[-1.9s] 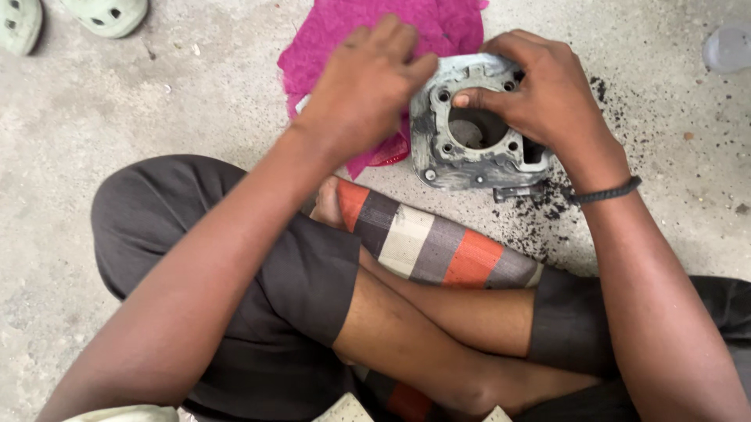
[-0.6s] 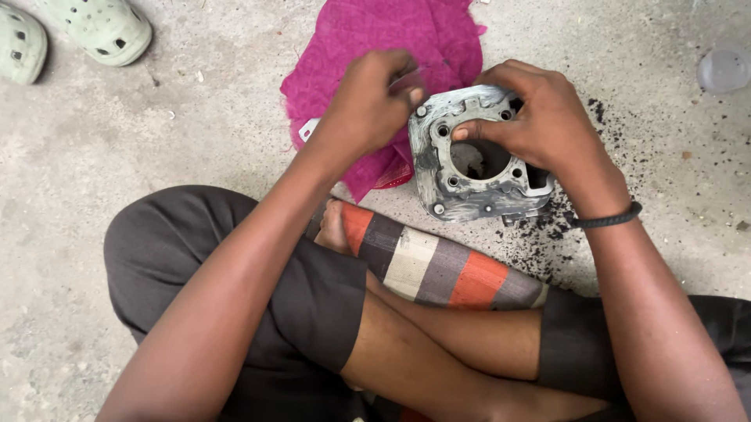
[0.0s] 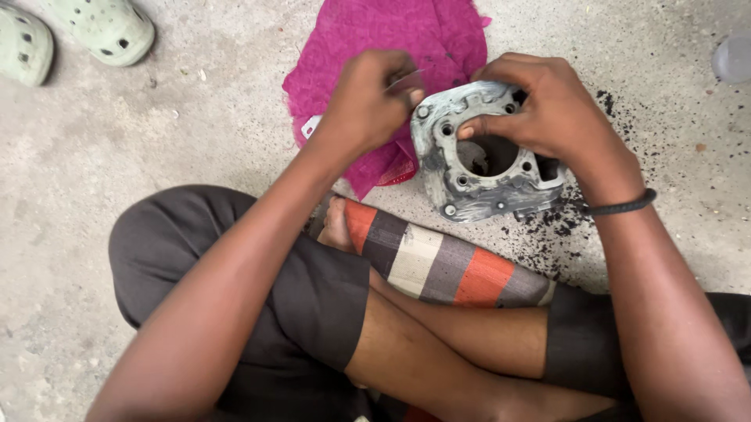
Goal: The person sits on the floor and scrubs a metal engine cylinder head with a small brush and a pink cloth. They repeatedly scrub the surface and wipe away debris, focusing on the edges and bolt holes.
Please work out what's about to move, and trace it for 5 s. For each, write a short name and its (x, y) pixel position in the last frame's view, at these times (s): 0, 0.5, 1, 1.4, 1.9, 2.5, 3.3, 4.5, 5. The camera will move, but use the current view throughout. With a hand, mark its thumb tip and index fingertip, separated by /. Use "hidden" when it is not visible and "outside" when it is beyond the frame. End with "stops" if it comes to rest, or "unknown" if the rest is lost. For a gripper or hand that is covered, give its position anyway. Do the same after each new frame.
maroon sandpaper piece: (406, 82) (400, 96) (401, 127) (406, 155) (404, 157) (395, 166) (397, 170) (437, 171) (439, 176)
left hand: (423, 94)/(417, 86) (413, 99)/(405, 104) (416, 126)/(413, 124) (419, 151)/(415, 151) (418, 160)/(411, 159) (409, 160)/(395, 169) (407, 163)/(407, 164) (453, 189)/(450, 181) (452, 196)/(450, 186)
right hand: (464, 133)/(478, 79) (462, 143)/(504, 71) (481, 135)/(505, 65) (471, 140)/(456, 69) (476, 136)/(457, 65) (483, 128)/(457, 59) (492, 125)/(463, 66) (479, 138)/(442, 91) (486, 139)/(440, 98)

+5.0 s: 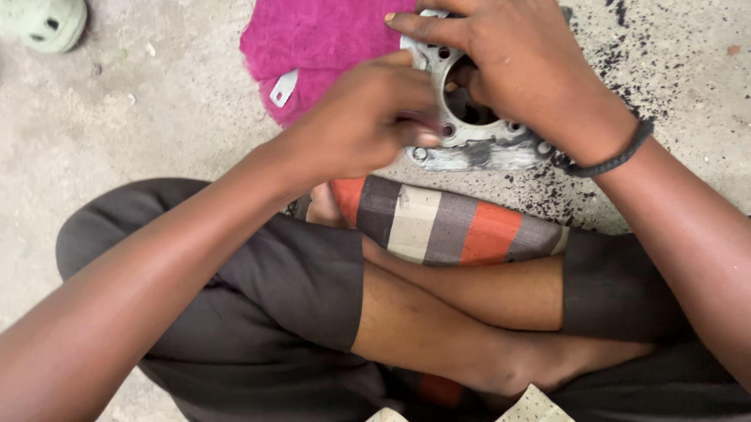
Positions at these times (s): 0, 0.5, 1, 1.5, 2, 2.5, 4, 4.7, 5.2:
metal engine cylinder head: (475, 94) (482, 92) (485, 96) (479, 94) (471, 91) (465, 85) (464, 86) (458, 54) (463, 57)
maroon sandpaper piece: (419, 122) (442, 127) (478, 126) (457, 125) (432, 131) (413, 121) (413, 128) (352, 111) (345, 103)
left hand: (438, 142)/(433, 131) (455, 144)/(452, 137) (482, 129)/(470, 124) (472, 130)/(461, 121) (439, 143)/(437, 138) (421, 135)/(419, 127) (403, 133)/(409, 122) (352, 73)/(352, 91) (359, 87)/(337, 65)
right hand: (470, 68)/(406, 25) (467, 72)/(404, 15) (433, 86)/(370, 39) (437, 77)/(375, 36) (445, 81)/(386, 31) (459, 71)/(386, 17) (456, 72)/(381, 23) (471, 28)/outside (471, 38)/outside

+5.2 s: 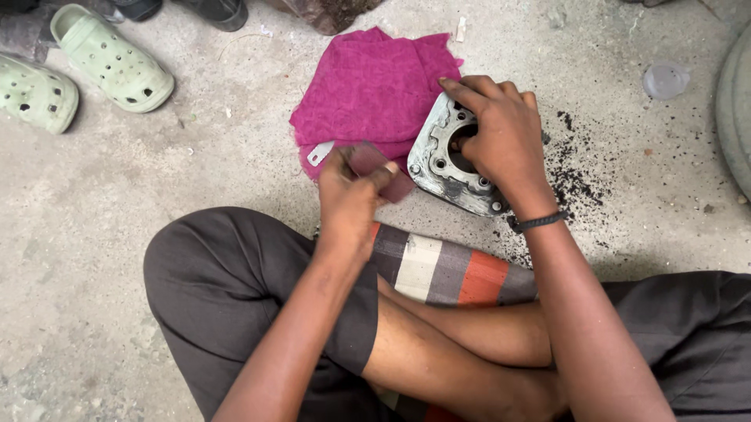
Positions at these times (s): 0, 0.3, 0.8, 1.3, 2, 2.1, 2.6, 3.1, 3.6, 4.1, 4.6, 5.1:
metal engine cylinder head: (469, 150) (470, 149) (467, 145) (469, 146) (469, 149) (465, 149) (456, 152) (455, 156) (451, 158) (451, 154) stops
maroon sandpaper piece: (380, 171) (401, 184) (396, 187) (339, 170) (414, 162) (406, 165) (407, 166) (409, 172) (403, 151) (391, 120) (400, 152) (405, 154)
small blue-handled tool: hidden hidden hidden hidden (414, 144) (406, 147) (397, 165) (403, 171) (399, 153) (397, 152) (396, 151) (403, 150)
left hand: (394, 161)/(377, 144) (403, 171)/(387, 170) (395, 171)/(382, 179) (353, 150)/(320, 148) (419, 186)/(411, 147) (413, 180)/(404, 150) (407, 172)/(407, 147) (410, 166)/(409, 159) (406, 156)/(401, 151) (387, 122)/(387, 115) (401, 156)/(401, 150) (392, 154)/(399, 141)
right hand: (475, 138)/(445, 82) (478, 136)/(446, 79) (477, 138)/(448, 80) (480, 139)/(455, 82) (477, 139)/(454, 81) (476, 140)/(456, 83) (466, 139)/(448, 84) (468, 142)/(448, 84) (462, 136)/(444, 87) (465, 132)/(449, 82) (465, 133)/(451, 80) (457, 133)/(446, 79)

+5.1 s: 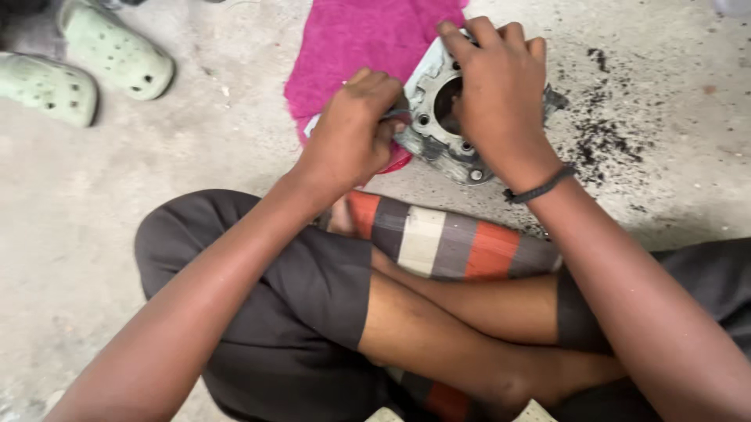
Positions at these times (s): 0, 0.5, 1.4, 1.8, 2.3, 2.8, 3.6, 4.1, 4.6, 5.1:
maroon sandpaper piece: (397, 120) (405, 133) hidden hidden (399, 125) (389, 130) (390, 126) (391, 122) (361, 116) (398, 111)
small blue-handled tool: (393, 115) hidden hidden hidden (396, 119) (387, 126) hidden hidden (351, 101) (394, 105)
pink cloth: (366, 49) (366, 49) (366, 49) (366, 49) (366, 49) (366, 49) (366, 49) (366, 49) (361, 67) (333, 74)
left hand: (383, 121)/(387, 106) (392, 138)/(397, 128) (321, 124)/(338, 102) (385, 146)/(401, 129) (400, 130)/(397, 118) (390, 138)/(385, 123) (401, 124)/(398, 111) (391, 123)/(386, 123) (361, 90)/(354, 93) (403, 116)/(390, 108)
right hand: (460, 86)/(439, 24) (472, 93)/(448, 29) (482, 92)/(443, 35) (483, 94)/(448, 39) (483, 94)/(445, 40) (471, 98)/(441, 45) (479, 94)/(448, 40) (477, 90)/(443, 33) (472, 93)/(442, 25) (477, 88)/(441, 27)

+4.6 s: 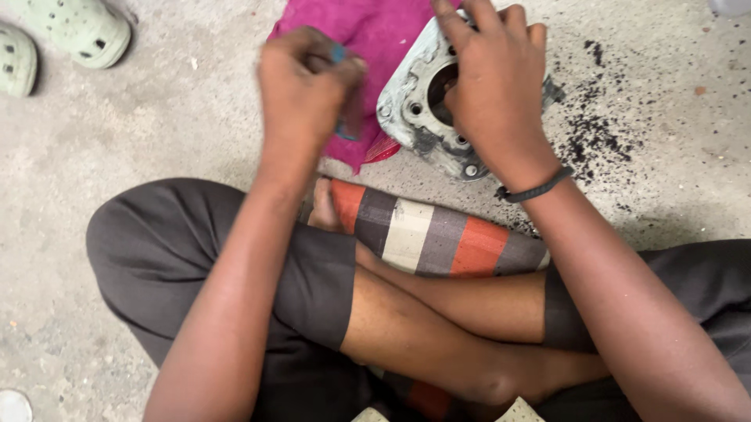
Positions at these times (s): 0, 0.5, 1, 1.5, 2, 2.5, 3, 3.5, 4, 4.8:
maroon sandpaper piece: (350, 100) (391, 96) (379, 102) (380, 105) (381, 108) (381, 110) hidden hidden hidden (391, 110)
small blue-handled tool: (339, 82) (387, 89) (373, 99) hidden hidden hidden hidden hidden hidden hidden
left hand: (351, 70)/(343, 73) (396, 101)/(383, 93) (382, 113)/(373, 100) (332, 122)/(340, 109) (346, 118)/(352, 110) (382, 109)/(383, 96) (389, 99)/(388, 94) (382, 98)/(381, 92) (376, 87)/(373, 76) (387, 113)/(395, 109)
right hand: (469, 81)/(442, 4) (474, 77)/(441, 6) (474, 80)/(444, 9) (473, 78)/(446, 21) (474, 76)/(446, 21) (475, 77)/(443, 18) (476, 78)/(445, 16) (471, 78)/(445, 17) (469, 72)/(437, 7) (462, 72)/(421, 11)

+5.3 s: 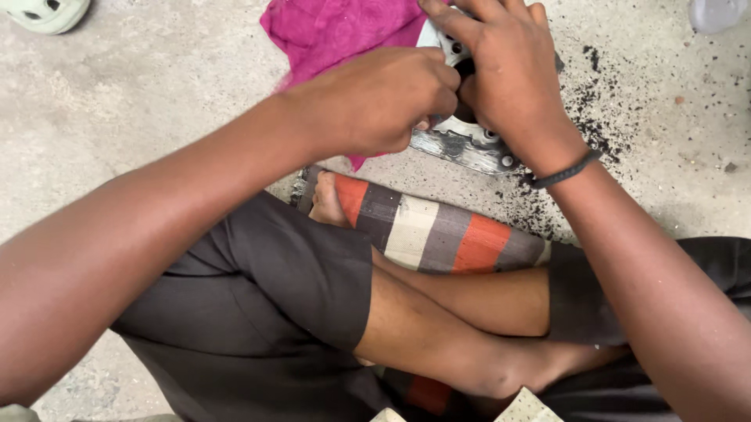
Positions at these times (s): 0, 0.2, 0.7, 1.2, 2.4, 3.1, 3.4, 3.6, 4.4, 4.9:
metal engine cylinder head: (475, 96) (472, 93) (474, 86) (468, 81) (467, 79) (467, 81) (468, 84) (462, 86) (465, 83) (465, 81)
maroon sandpaper piece: (434, 120) (426, 117) (425, 158) (424, 196) (397, 135) (407, 157) (406, 160) (381, 166) (398, 149) (420, 160)
small blue-handled tool: hidden hidden hidden (419, 188) (383, 126) (390, 144) (388, 147) (350, 144) (382, 141) (397, 143)
left hand: (411, 125)/(430, 121) (404, 113)/(427, 116) (390, 100)/(409, 91) (435, 188)/(428, 179) (419, 129)/(401, 121) (413, 129)/(392, 122) (401, 130)/(381, 125) (382, 129)/(362, 127) (408, 125)/(394, 126) (423, 136)/(405, 137)
right hand: (467, 70)/(431, 11) (471, 68)/(441, 19) (474, 64)/(434, 4) (476, 62)/outside (473, 60)/(439, 1) (478, 61)/(451, 5) (477, 64)/(451, 13) (477, 63)/(458, 25) (479, 61)/(458, 21) (472, 61)/(463, 31)

